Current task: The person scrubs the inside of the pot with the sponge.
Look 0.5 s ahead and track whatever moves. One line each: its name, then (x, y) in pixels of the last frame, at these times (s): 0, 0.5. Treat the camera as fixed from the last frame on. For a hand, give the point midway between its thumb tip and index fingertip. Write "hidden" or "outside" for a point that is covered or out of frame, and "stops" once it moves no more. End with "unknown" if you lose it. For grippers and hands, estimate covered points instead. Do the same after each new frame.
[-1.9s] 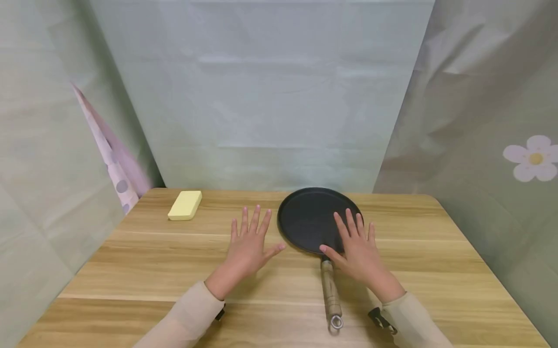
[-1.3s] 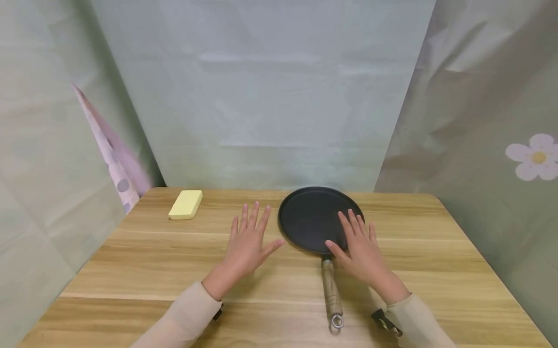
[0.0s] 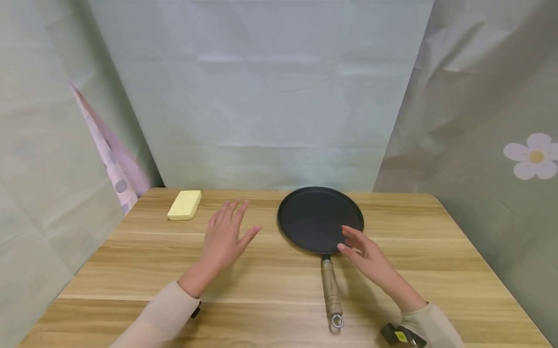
right hand: (332, 237) (332, 248)

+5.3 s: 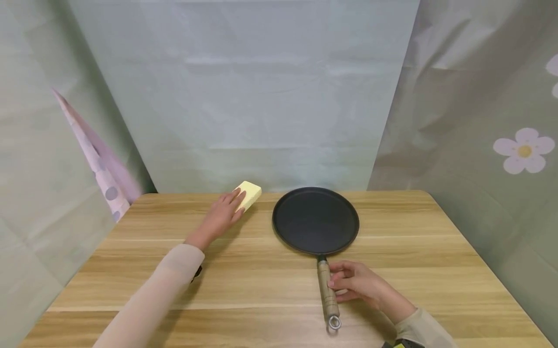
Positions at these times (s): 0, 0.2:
yellow sponge: (244, 196) (256, 197)
left hand: (234, 201) (246, 202)

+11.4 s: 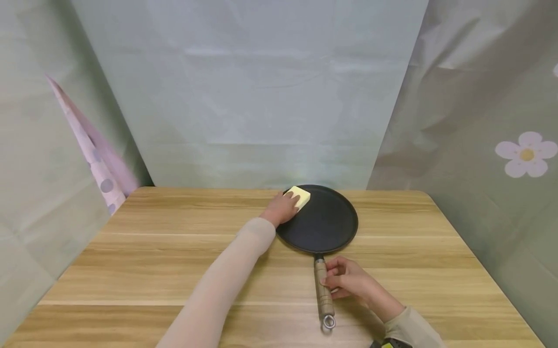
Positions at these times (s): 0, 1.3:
yellow sponge: (295, 199) (296, 211)
left hand: (290, 202) (288, 216)

